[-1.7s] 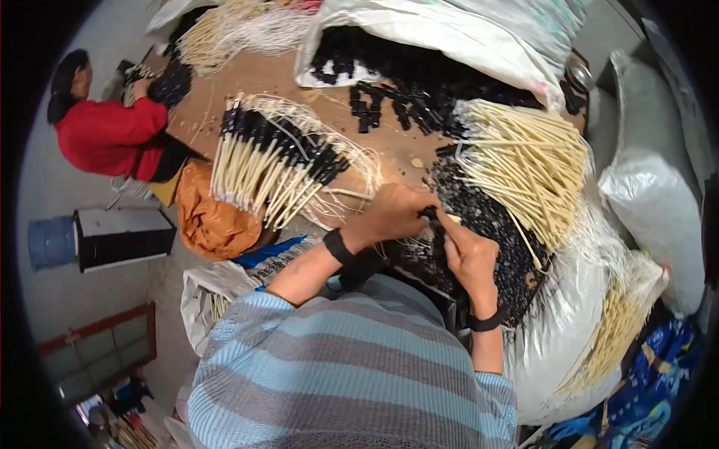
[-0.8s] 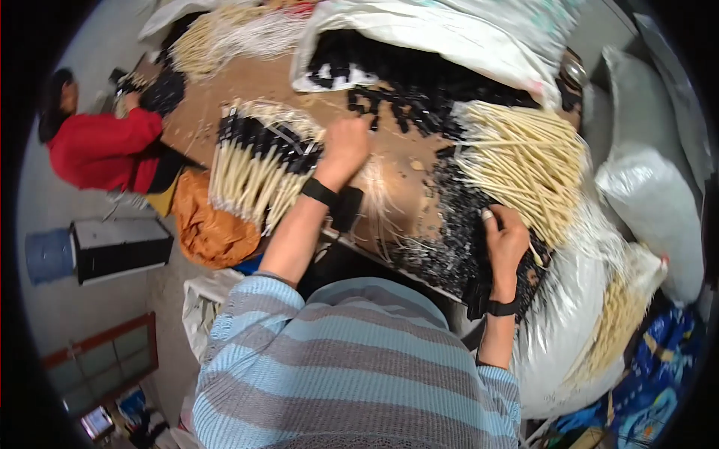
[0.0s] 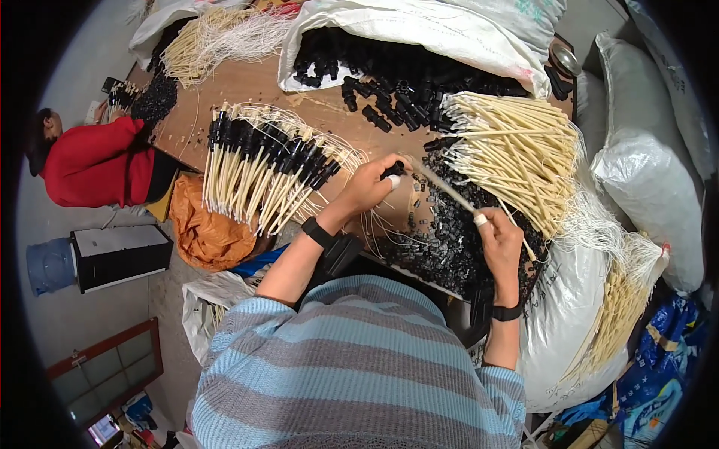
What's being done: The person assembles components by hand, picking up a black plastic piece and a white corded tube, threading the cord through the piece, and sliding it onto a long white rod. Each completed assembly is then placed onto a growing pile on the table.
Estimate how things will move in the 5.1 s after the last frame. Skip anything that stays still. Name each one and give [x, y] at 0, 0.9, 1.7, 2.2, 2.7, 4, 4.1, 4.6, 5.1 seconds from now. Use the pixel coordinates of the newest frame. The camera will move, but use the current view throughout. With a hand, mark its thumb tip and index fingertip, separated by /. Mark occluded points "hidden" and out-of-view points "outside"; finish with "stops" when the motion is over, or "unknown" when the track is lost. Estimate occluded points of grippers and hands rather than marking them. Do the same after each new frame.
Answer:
cream rod with white cord: [446, 187] [433, 208] [382, 187] [397, 201] [395, 210] [415, 215] [421, 215] [421, 201] [383, 205]
black plastic sleeve: [393, 169] [393, 175] [390, 180] [408, 198] [416, 215] [440, 219] [439, 215] [443, 217] [424, 216]
left hand: [394, 179]/[410, 168] [384, 178]/[410, 169] [393, 191]/[387, 180] [397, 208]/[410, 194] [398, 215]/[419, 203] [411, 185]/[426, 178] [426, 207]/[440, 200] [416, 197]/[423, 188] [417, 217]/[434, 207]
right hand: [479, 217]/[480, 216] [469, 239]/[471, 234] [491, 226]/[487, 233] [433, 224]/[433, 218] [431, 221]/[429, 213] [450, 219]/[449, 216] [448, 213]/[447, 211] [438, 216]/[446, 220] [432, 223]/[435, 212]

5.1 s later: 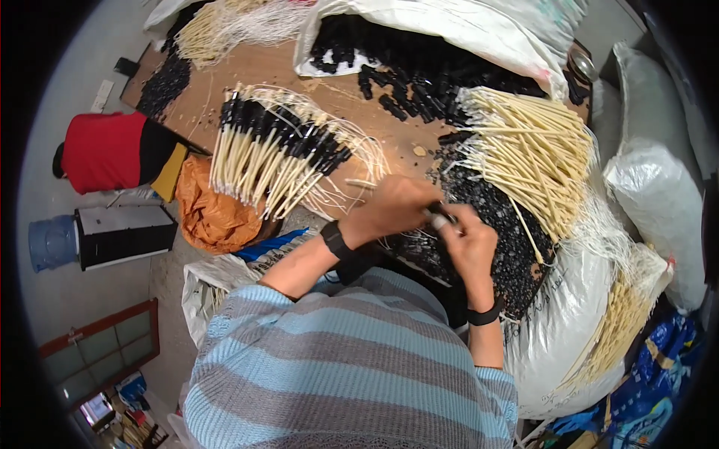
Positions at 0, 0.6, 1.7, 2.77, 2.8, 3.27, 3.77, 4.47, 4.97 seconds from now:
cream rod with white cord: [393, 195] hidden [304, 192] stops
black plastic sleeve: [434, 209] [337, 162] stops
cream rod with white cord: hidden hidden [454, 202] [398, 194] [398, 195] [386, 197] [390, 207] [421, 207] [424, 204]
black plastic sleeve: hidden hidden [414, 175] [419, 191] [417, 190] [425, 205] [434, 209] [446, 214] [446, 218]
left hand: [427, 210]/[444, 201] [313, 139]/[309, 117] [400, 184]/[426, 172] [411, 201]/[423, 185] [410, 200]/[424, 183] [409, 210]/[433, 196] [416, 215]/[424, 212] [421, 171]/[437, 162] [440, 203]/[449, 188]
right hand: [441, 217]/[445, 206] [416, 216]/[419, 197] [470, 217]/[468, 208] [438, 217]/[439, 209] [440, 217]/[441, 209] [440, 213]/[439, 204] [434, 219]/[430, 210] [459, 214]/[457, 215] [450, 204]/[446, 201]

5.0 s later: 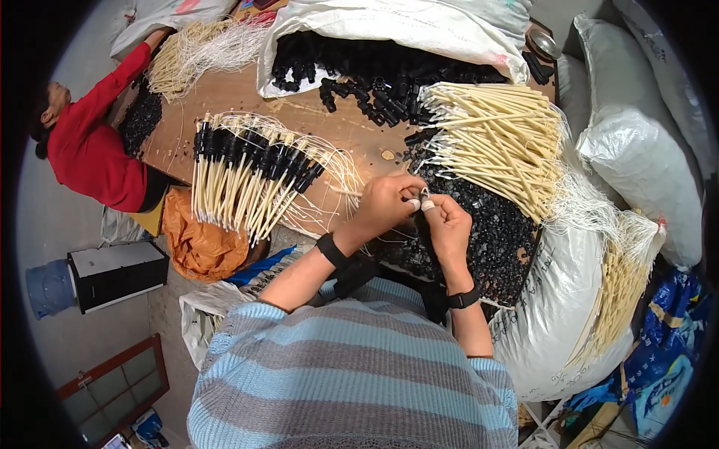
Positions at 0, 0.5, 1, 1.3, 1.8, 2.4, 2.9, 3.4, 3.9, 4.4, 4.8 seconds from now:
cream rod with white cord: [399, 207] [377, 204] [348, 197] [321, 202] [281, 210] stops
black plastic sleeve: [422, 217] [414, 201] [382, 193] [310, 177] stops
cream rod with white cord: hidden hidden hidden hidden [472, 189] [418, 213] [373, 182] [387, 192] [364, 202] [383, 203] [369, 201]
black plastic sleeve: hidden hidden hidden hidden [372, 127] [404, 201] [377, 178] [397, 185] [401, 202] stops
left hand: [415, 202]/[422, 187] [402, 209]/[420, 193] [365, 187]/[375, 177] [298, 153]/[292, 128] [369, 140]/[368, 125] [391, 189]/[405, 193] [382, 190]/[381, 181] [401, 196]/[402, 184] [384, 204]/[405, 194] [399, 210]/[413, 193] [393, 206]/[407, 193]
right hand: [425, 203]/[421, 200] [440, 213]/[432, 196] [408, 194]/[415, 174] [395, 209]/[400, 186] [502, 202]/[504, 197] [426, 224]/[428, 197] [458, 218]/[459, 221] [410, 219]/[418, 201] [427, 213]/[426, 207] [421, 221]/[421, 216] [428, 221]/[427, 213]

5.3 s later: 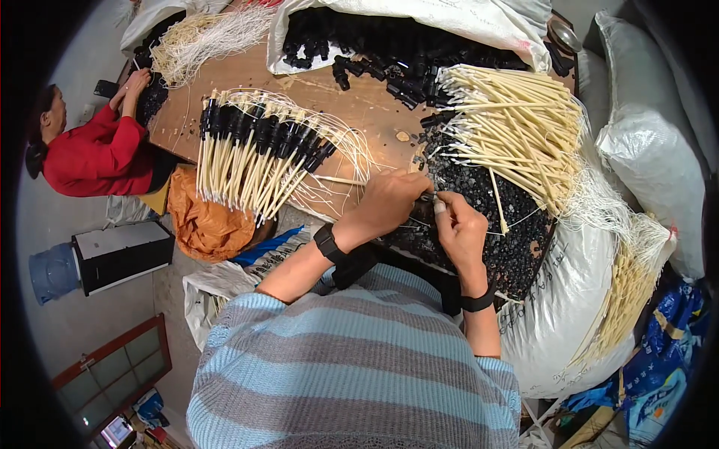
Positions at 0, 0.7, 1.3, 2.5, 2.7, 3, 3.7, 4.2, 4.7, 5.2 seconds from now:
cream rod with white cord: [376, 186] [402, 199] [410, 194] [413, 184] [397, 181] [377, 180] hidden hidden [291, 192] [291, 192]
black plastic sleeve: [426, 198] [431, 198] [436, 198] [430, 188] [430, 192] [429, 191] hidden hidden [321, 158] [321, 158]
cream rod with white cord: hidden hidden hidden hidden hidden hidden hidden [456, 164] [436, 177] [405, 205]
black plastic sleeve: hidden hidden hidden hidden hidden hidden hidden [401, 125] [390, 147] hidden
left hand: [409, 201]/[428, 190] [413, 168]/[421, 160] [410, 164]/[418, 149] [417, 179]/[429, 168] [415, 198]/[434, 185] [415, 194]/[427, 181] [339, 136]/[337, 107] [393, 128]/[401, 111] [387, 154]/[403, 140] [428, 206]/[437, 201]
right hand: [438, 206]/[438, 197] [434, 208]/[434, 200] [446, 197]/[444, 195] [440, 194]/[439, 187] [449, 200]/[443, 187] [435, 200]/[436, 191] [419, 196]/[425, 180] [475, 195]/[476, 186] [458, 205]/[456, 190] [449, 197]/[454, 184]

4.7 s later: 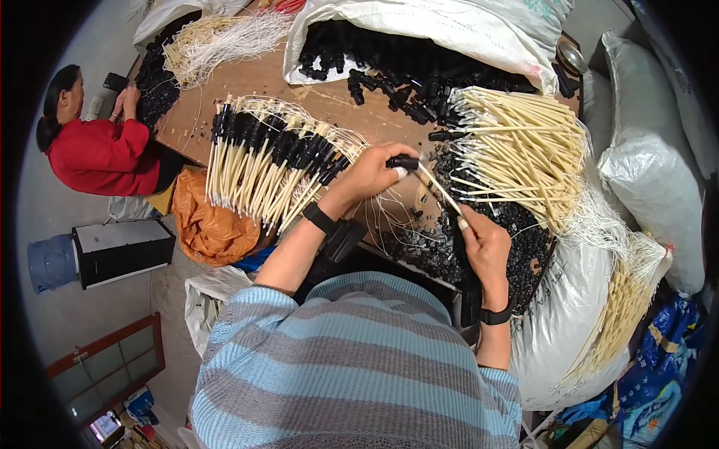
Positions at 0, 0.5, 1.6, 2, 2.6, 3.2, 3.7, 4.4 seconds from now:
cream rod with white cord: [445, 194] [414, 220] [390, 199] [397, 212] [400, 230] [414, 217] [411, 208] [409, 197]
black plastic sleeve: [402, 163] hidden [423, 208] [422, 217] [424, 231] [438, 222] [439, 214] [430, 210]
left hand: [398, 170]/[415, 157] [436, 222]/[445, 218] [405, 208]/[428, 195] [410, 223]/[436, 208] [422, 209]/[433, 201] [412, 178]/[426, 160] [435, 215]/[450, 206] [422, 204]/[441, 192]
right hand: [464, 222]/[463, 207] [457, 214]/[462, 202] [438, 216]/[437, 209] [432, 220]/[432, 206] [439, 228]/[437, 219] [451, 219]/[447, 217] [452, 212]/[452, 207] [450, 219]/[446, 211]

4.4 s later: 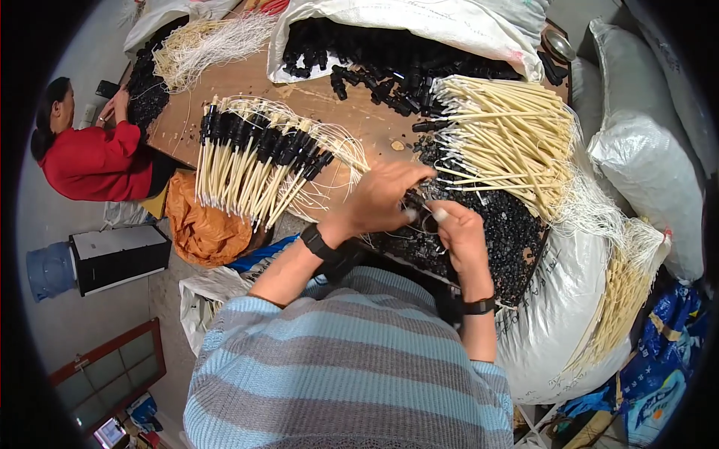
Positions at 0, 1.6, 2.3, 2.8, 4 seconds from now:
cream rod with white cord: [393, 189] hidden [287, 199] stops
black plastic sleeve: [415, 201] hidden [316, 166] stops
cream rod with white cord: hidden [491, 182] [433, 210] [369, 163] [371, 200]
black plastic sleeve: hidden [394, 131] [403, 192] [370, 159] [411, 203]
left hand: [406, 195]/[424, 182] [390, 125]/[395, 108] [400, 191]/[409, 188] [375, 174]/[375, 164] [405, 207]/[423, 195]
right hand: [435, 210]/[431, 202] [511, 190]/[512, 184] [447, 222]/[455, 195] [489, 212]/[481, 200] [424, 214]/[421, 201]

